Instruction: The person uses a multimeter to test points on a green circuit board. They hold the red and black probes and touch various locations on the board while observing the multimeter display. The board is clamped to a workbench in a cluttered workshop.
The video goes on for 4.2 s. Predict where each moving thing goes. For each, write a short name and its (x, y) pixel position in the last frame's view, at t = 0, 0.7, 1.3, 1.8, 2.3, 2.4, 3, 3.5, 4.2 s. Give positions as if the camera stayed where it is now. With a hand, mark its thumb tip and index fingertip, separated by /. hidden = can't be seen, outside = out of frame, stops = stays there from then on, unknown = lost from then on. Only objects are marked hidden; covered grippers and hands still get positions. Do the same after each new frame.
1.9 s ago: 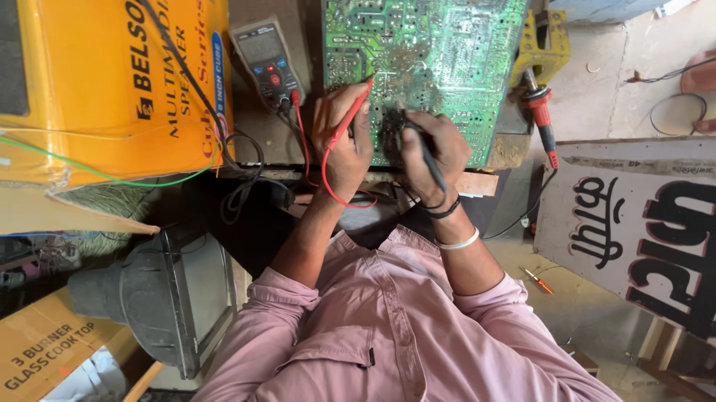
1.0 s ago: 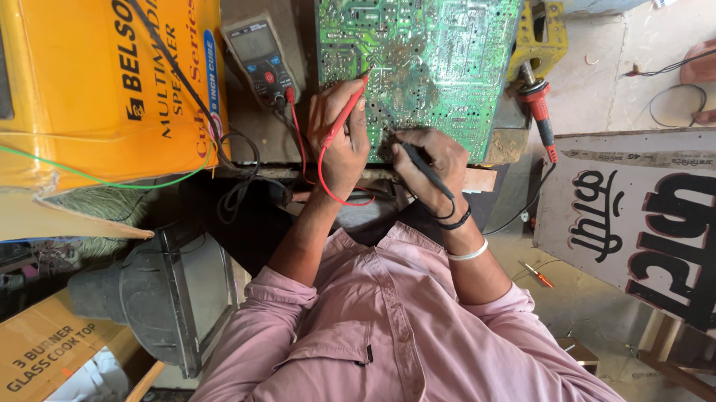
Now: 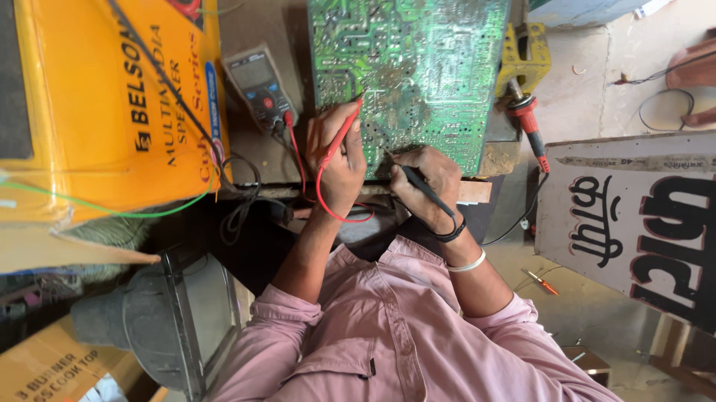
black multimeter probe: (421, 185) (422, 184) (421, 186) (420, 188) (419, 187) (419, 190) (418, 186) (438, 141) (408, 74)
right hand: (398, 167)/(400, 163) (397, 169)/(399, 162) (393, 164)/(400, 165) (394, 167)/(398, 163) (394, 168)/(399, 167) (393, 168)/(399, 167) (394, 169)/(400, 167) (402, 123)/(425, 123) (408, 86)/(415, 71)

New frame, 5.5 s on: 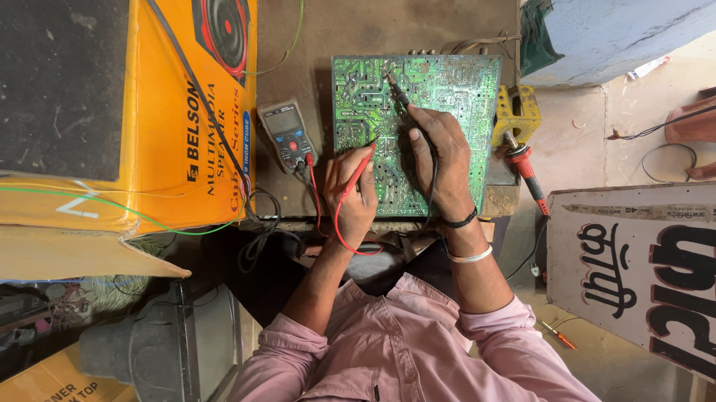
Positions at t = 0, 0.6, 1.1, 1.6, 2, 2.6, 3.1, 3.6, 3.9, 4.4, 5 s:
black multimeter probe: (409, 109) (420, 121) (470, 134) (448, 131) (448, 130) (446, 126) (444, 129) (442, 129) (469, 136) (507, 121) (504, 120)
right hand: (415, 130)/(413, 108) (422, 134)/(422, 115) (463, 133)/(472, 123) (444, 135)/(449, 122) (444, 135)/(448, 123) (442, 134)/(447, 119) (442, 137)/(446, 124) (442, 136)/(446, 122) (466, 134)/(472, 130) (505, 127)/(509, 111) (507, 128)/(508, 113)

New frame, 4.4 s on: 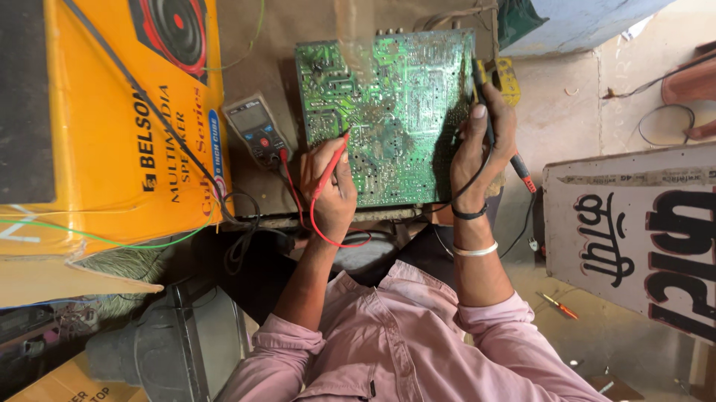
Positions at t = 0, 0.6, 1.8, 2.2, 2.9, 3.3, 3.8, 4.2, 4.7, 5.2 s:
right hand: (481, 105)/(485, 87) (484, 106)/(485, 89) (487, 104)/(485, 87) (485, 105)/(482, 88) (486, 102)/(483, 85) (488, 102)/(486, 80) (487, 101)/(487, 77) (485, 100)/(485, 77) (494, 102)/(492, 79) (499, 104)/(493, 83)

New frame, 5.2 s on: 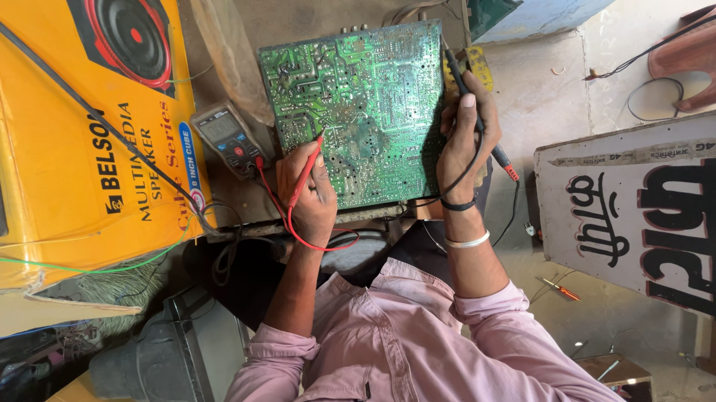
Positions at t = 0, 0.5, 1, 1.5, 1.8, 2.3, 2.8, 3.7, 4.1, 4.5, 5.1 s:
black multimeter probe: (462, 85) (460, 86) (461, 88) (462, 90) (471, 98) (454, 107) (459, 104) (458, 107) (458, 107) (463, 115) (462, 118)
right hand: (471, 95)/(465, 74) (468, 98)/(461, 77) (472, 98)/(462, 80) (470, 98)/(462, 79) (477, 101)/(467, 84) (454, 107)/(457, 96) (457, 109)/(467, 100) (468, 110)/(459, 94) (466, 110)/(456, 94) (471, 115)/(460, 101) (468, 116)/(458, 103)

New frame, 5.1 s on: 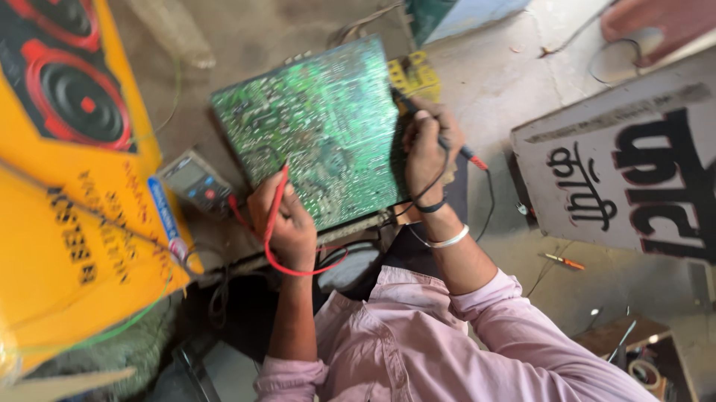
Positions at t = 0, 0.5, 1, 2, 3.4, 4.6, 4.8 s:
black multimeter probe: (420, 116) (414, 115) (425, 110) (407, 121) (394, 119) stops
right hand: (425, 113)/(413, 102) (417, 113)/(408, 103) (431, 109)/(422, 90) (396, 110)/(392, 101) (387, 115)/(383, 96) stops

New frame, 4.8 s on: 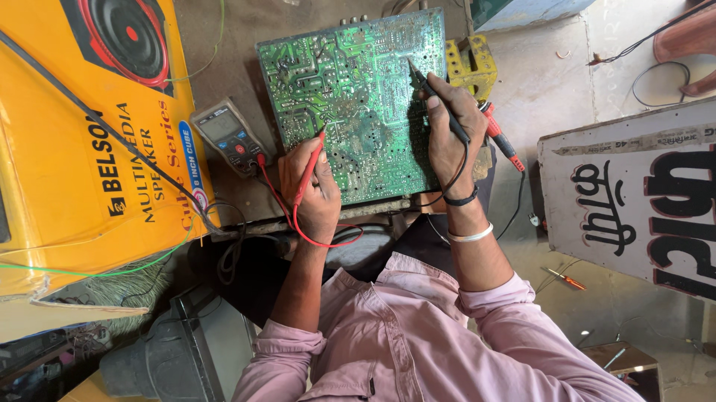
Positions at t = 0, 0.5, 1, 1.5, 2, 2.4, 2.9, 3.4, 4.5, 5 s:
black multimeter probe: (440, 103) (436, 112) (434, 112) (430, 110) (427, 111) (426, 109) (420, 116) (417, 117) (416, 116) (403, 118)
right hand: (434, 98)/(434, 75) (427, 104)/(425, 82) (426, 106)/(424, 84) (421, 106)/(421, 84) (415, 107)/(417, 85) (416, 105)/(416, 83) (412, 116)/(413, 95) (407, 117)/(407, 98) (403, 113)/(404, 95) (393, 118)/(390, 98)

